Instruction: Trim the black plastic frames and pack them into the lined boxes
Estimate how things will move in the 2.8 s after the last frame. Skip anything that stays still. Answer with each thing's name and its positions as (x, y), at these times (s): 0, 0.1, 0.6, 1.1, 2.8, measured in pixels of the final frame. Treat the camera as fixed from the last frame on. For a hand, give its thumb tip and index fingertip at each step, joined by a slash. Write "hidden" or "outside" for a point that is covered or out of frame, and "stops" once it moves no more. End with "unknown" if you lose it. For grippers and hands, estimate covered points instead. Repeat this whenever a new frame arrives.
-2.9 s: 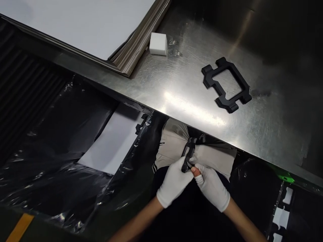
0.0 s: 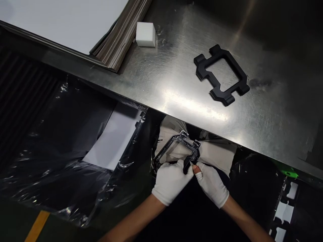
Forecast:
black plastic frame: (178, 152) (178, 152) (167, 153) (212, 114) hidden
metal trimming knife: (194, 165) (194, 165) (226, 171) (224, 126) (235, 113)
left hand: (190, 165)/(181, 169) (190, 165)/(181, 170) (166, 155)/(169, 180) (220, 99)/(215, 128) unknown
right hand: (194, 165)/(195, 176) (194, 165)/(196, 176) (224, 166)/(218, 174) (226, 130)/(221, 129) (234, 117)/(234, 115)

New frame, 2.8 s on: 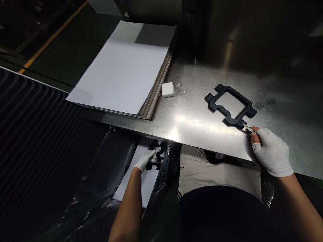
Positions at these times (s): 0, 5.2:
metal trimming knife: (250, 130) (240, 130)
right hand: (251, 135)/(250, 132) outside

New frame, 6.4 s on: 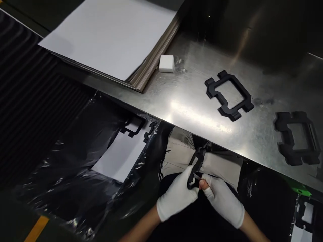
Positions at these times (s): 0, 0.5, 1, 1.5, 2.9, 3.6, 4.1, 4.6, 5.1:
black plastic frame: (197, 167) (198, 165) (198, 165) (201, 167) (186, 159) (199, 161) (196, 161) (187, 157) (189, 158)
metal trimming knife: (200, 178) (198, 177) (201, 174) (216, 172) (207, 166) (204, 174) (202, 176) (206, 170) (204, 171)
left hand: (197, 189)/(202, 176) (199, 183)/(203, 174) (201, 179)/(200, 180) (196, 182)/(205, 176) (198, 161)/(202, 160) (199, 165)/(196, 174) (201, 172)/(203, 173) (201, 173)/(199, 172) (201, 176)/(197, 176)
right hand: (199, 181)/(204, 193) (198, 175)/(198, 189) (202, 171)/(199, 185) (209, 171)/(210, 169) (202, 165)/(204, 171) (196, 171)/(204, 182) (194, 175)/(202, 184) (201, 168)/(208, 178) (201, 170)/(201, 176)

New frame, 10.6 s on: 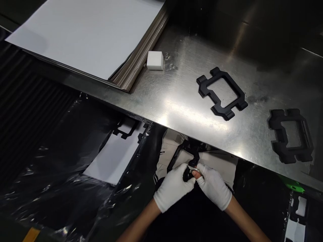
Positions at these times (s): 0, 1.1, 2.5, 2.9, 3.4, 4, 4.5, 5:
metal trimming knife: (195, 169) (196, 170) (195, 171) (194, 172) (195, 172) (190, 174) stops
right hand: (193, 171)/(195, 174) (193, 171)/(195, 175) (193, 172)/(195, 177) (193, 173)/(196, 180) (195, 171)/(199, 182) (190, 175)/(191, 180) (191, 174)/(189, 178) (189, 172)/(186, 180)

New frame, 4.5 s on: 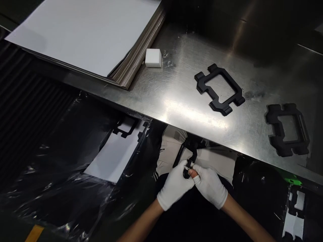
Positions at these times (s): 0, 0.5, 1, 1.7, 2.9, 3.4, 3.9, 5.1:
black plastic frame: (186, 156) (186, 155) (183, 155) (181, 159) (180, 159) (181, 160) (181, 159) (184, 156)
metal trimming knife: (190, 169) (189, 168) (195, 164) (195, 175) (195, 169) (197, 171) (196, 170) (202, 167)
left hand: (193, 175)/(191, 173) (194, 173)/(191, 173) (193, 174)/(193, 166) (193, 176)/(189, 170) (191, 174)/(188, 170) (192, 175)/(189, 172) (192, 174)/(191, 171) (195, 172)/(194, 164)
right hand: (190, 169)/(188, 174) (189, 167)/(185, 175) (192, 166)/(197, 177) (195, 177)/(200, 184) (195, 170)/(196, 179) (195, 173)/(198, 182) (195, 171)/(198, 180) (197, 167)/(203, 176)

